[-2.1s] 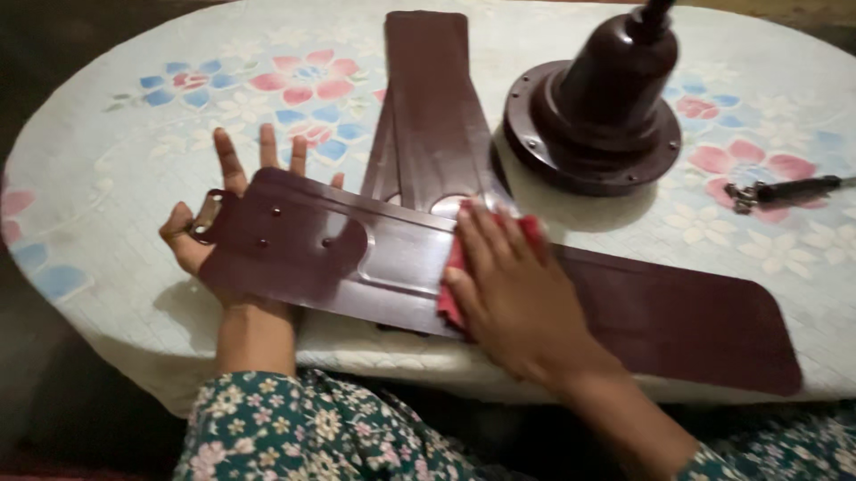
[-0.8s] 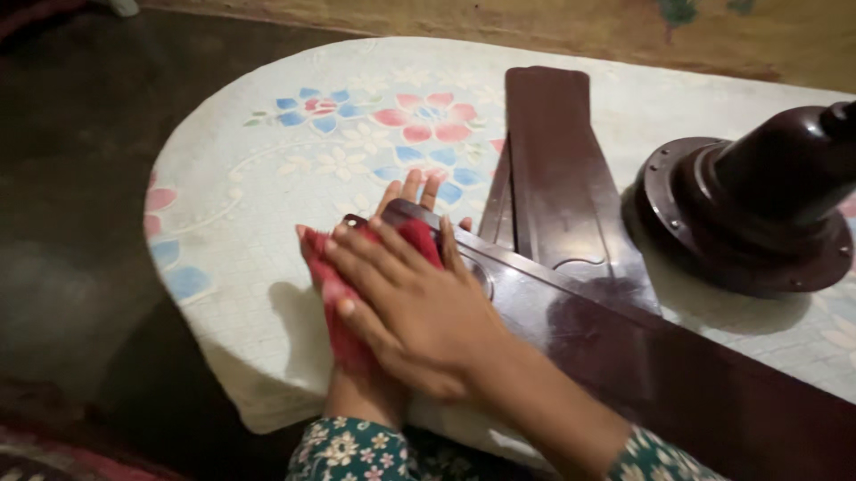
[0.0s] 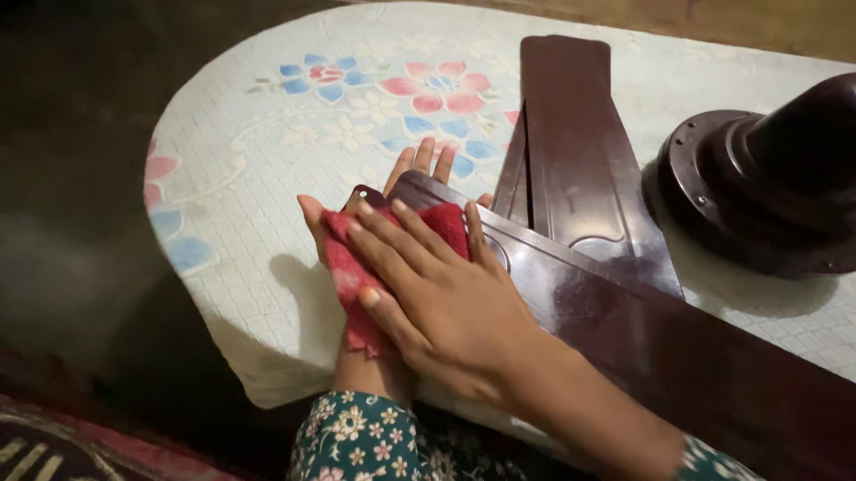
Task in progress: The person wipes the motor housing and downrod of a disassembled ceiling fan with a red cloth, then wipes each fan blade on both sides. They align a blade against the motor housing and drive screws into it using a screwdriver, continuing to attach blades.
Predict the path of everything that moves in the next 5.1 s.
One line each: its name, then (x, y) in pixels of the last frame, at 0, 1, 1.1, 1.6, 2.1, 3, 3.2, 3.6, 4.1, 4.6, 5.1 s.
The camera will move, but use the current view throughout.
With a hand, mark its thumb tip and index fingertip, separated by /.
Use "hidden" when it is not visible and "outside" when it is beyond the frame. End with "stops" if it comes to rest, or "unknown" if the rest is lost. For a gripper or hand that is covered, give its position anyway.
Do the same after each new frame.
red cloth: (381, 267) (376, 244) (383, 226) (412, 270) (380, 217) (390, 258) (432, 304) (385, 231) (415, 303) (394, 240) (522, 324)
dark brown fan blade: (635, 347) (648, 342) (646, 340) (637, 339) (637, 332) (642, 342) (637, 339) (646, 340) (654, 350) (664, 365) (687, 376)
left hand: (296, 202)/(410, 144) (300, 205)/(404, 146) (303, 205)/(381, 153) (292, 209)/(415, 151) (295, 201)/(387, 151) (296, 198)/(409, 150) (295, 200)/(411, 153) (302, 192)/(420, 143) (293, 198)/(417, 145) (322, 193)/(411, 143) (326, 195)/(409, 188)
right hand: (366, 294)/(356, 220) (360, 243)/(352, 185) (358, 215)/(355, 164) (392, 318)/(379, 243) (367, 217)/(365, 166) (387, 278)/(373, 210) (429, 352)/(404, 271) (373, 241)/(366, 180) (410, 343)/(394, 265) (381, 240)/(385, 178) (528, 391)/(506, 270)

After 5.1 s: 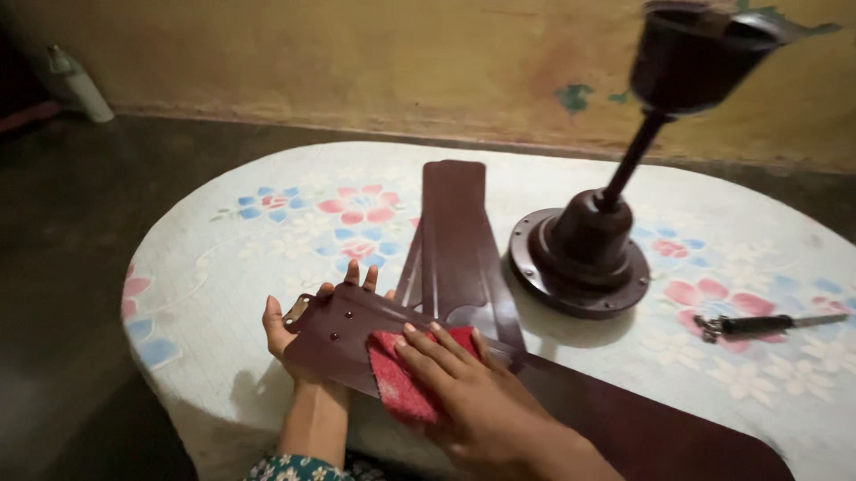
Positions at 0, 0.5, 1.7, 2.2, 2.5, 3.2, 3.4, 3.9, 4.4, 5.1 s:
red cloth: (412, 374) (643, 251) (513, 363) (507, 366) (647, 376) (612, 382) (743, 381) (798, 386) (633, 379) (851, 399)
dark brown fan blade: (542, 401) (646, 295) (697, 389) (680, 395) (678, 393) (691, 396) (674, 398) (668, 397) (685, 397) (676, 395)
left hand: (270, 295)/(328, 284) (397, 161)/(447, 192) (458, 315)/(484, 290) (431, 317)/(479, 307) (455, 337)/(475, 308) (452, 333)/(465, 309) (452, 335)/(467, 306) (449, 336)/(461, 305) (448, 330)/(468, 310) (443, 323)/(471, 307)
right hand: (421, 425)/(397, 335) (636, 290)/(620, 269) (502, 385)/(512, 334) (503, 397)/(501, 342) (644, 403)/(646, 345) (600, 397)/(613, 353) (725, 381)/(745, 352) (749, 368)/(771, 349) (622, 385)/(628, 342) (790, 386)/(817, 369)

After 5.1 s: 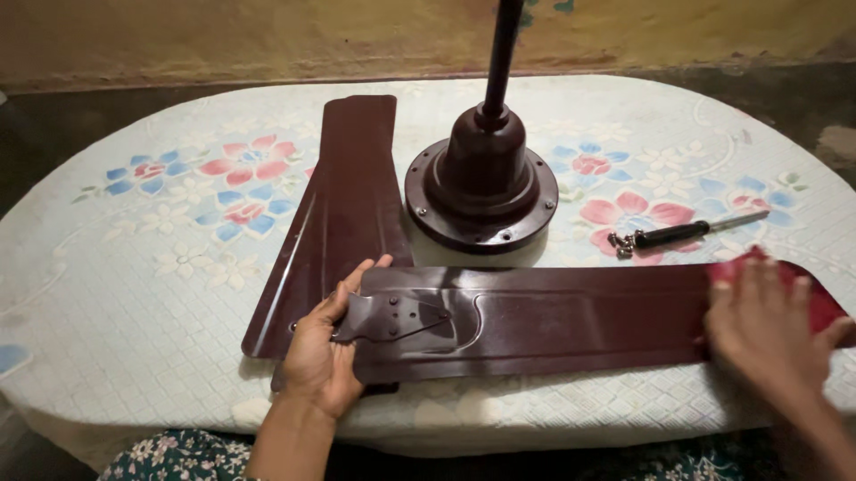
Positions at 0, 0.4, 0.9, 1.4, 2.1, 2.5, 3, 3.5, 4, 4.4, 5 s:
red cloth: (773, 294) (476, 321) (390, 301) (409, 341) (393, 304) (424, 349) (386, 322) (382, 333) (405, 349) (382, 328) (390, 321)
dark brown fan blade: (588, 318) (586, 317) (579, 318) stops
left hand: (338, 279)/(375, 257) (333, 273)/(384, 254) (324, 278)/(385, 260) (310, 285)/(387, 260) (305, 282)/(392, 258) (301, 282)/(398, 257) (304, 285)/(396, 262) (290, 291)/(384, 266) (299, 293)/(392, 265) (298, 293)/(381, 267) (299, 294)/(387, 272)
right hand: (716, 289)/(744, 268) (452, 362)/(461, 304) (356, 341)/(355, 277) (401, 372)/(386, 327) (378, 340)/(369, 285) (401, 391)/(389, 330) (381, 326)/(379, 271) (363, 329)/(363, 275) (388, 384)/(380, 319) (358, 312)/(366, 261) (364, 341)/(359, 277)

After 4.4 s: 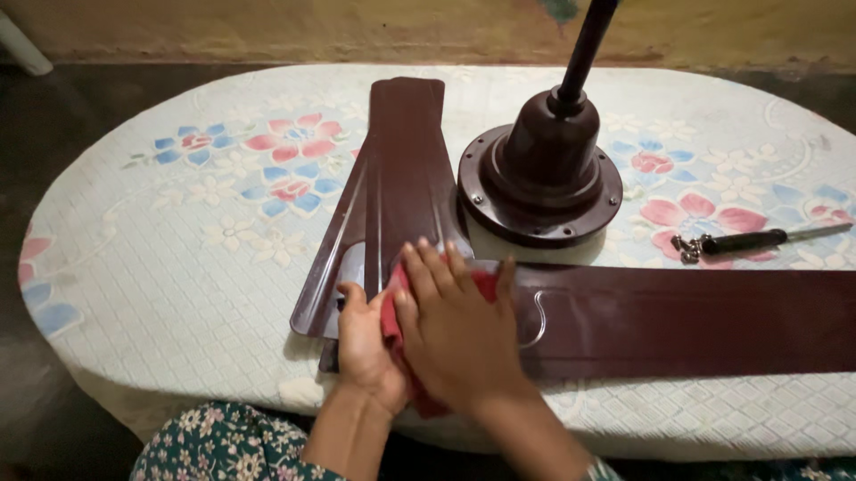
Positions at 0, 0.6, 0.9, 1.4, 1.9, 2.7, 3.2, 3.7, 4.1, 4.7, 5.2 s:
red cloth: (428, 318) (428, 317) (431, 308) (426, 298) (469, 333) (779, 311) (805, 305) (525, 325) (560, 326) (819, 298) (842, 230)
dark brown fan blade: (635, 321) (632, 322) (634, 322) (628, 320) (641, 325) (656, 322) (653, 323) (653, 319) (673, 313) (586, 312) (510, 215)
left hand: (343, 276)/(426, 256) (344, 277)/(432, 261) (345, 272)/(434, 251) (346, 275)/(433, 252) (350, 272)/(436, 252) (392, 268)/(429, 254) (378, 262)/(432, 251) (382, 257)/(446, 250) (428, 277)/(457, 251) (355, 210)/(414, 189) outside/(312, 5)
right hand: (406, 300)/(415, 248) (410, 330)/(408, 264) (398, 290)/(403, 236) (392, 288)/(406, 233) (440, 350)/(444, 281) (782, 293)/(801, 266) (777, 278)/(826, 257) (486, 332)/(500, 277) (558, 386)/(534, 311) (747, 246)/(722, 219) (627, 244)/(625, 242)

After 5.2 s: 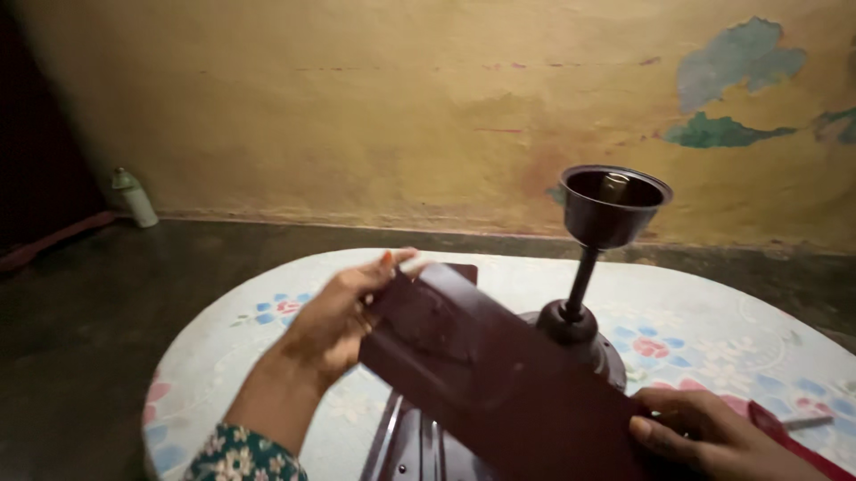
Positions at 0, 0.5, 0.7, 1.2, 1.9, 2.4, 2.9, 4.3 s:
dark brown fan blade: (535, 398) (342, 352) (288, 350) (325, 364) (367, 412) (477, 471) (743, 478) (757, 388)
fan motor housing with downrod: (568, 334) (568, 334) (568, 334) (568, 334) (558, 349) stops
left hand: (381, 259)/(406, 255) (297, 300)/(326, 322) (246, 298)/(271, 339) (303, 315)/(294, 366) (345, 373)/(324, 410) (477, 402)/(437, 443) (680, 364)/(655, 405) (593, 357)/(561, 312)
right hand: (636, 428)/(635, 424) (408, 364)/(440, 347) (387, 374)/(397, 379) (585, 377)/(597, 384) (574, 421)/(595, 333) (726, 452)/(710, 458) (807, 407)/(796, 389) (725, 357)/(700, 346)

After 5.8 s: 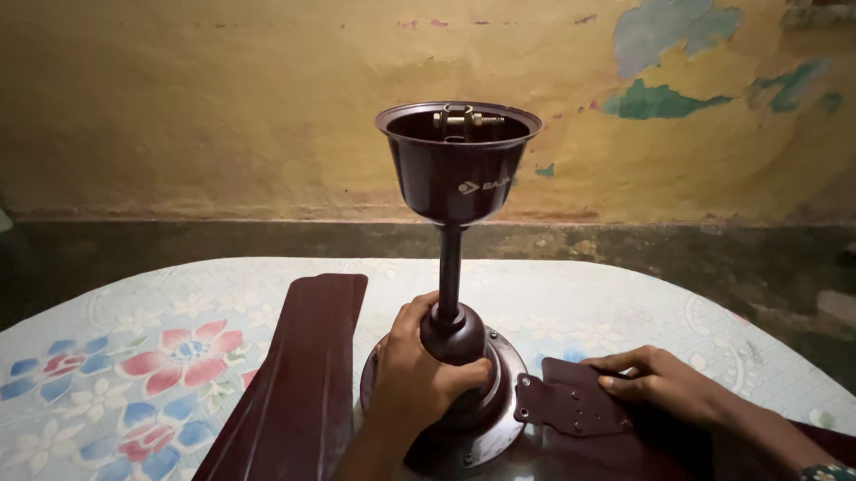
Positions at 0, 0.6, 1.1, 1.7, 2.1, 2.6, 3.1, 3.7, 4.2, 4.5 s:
dark brown fan blade: (689, 434) (720, 465) outside (761, 471) stops
right hand: (602, 384)/(584, 368) (601, 380)/(583, 354) outside/(634, 407) outside outside (548, 432)/(543, 406) (540, 410)/(531, 409) (530, 410)/(523, 416) (545, 410)/(531, 411) (521, 405)/(533, 403)

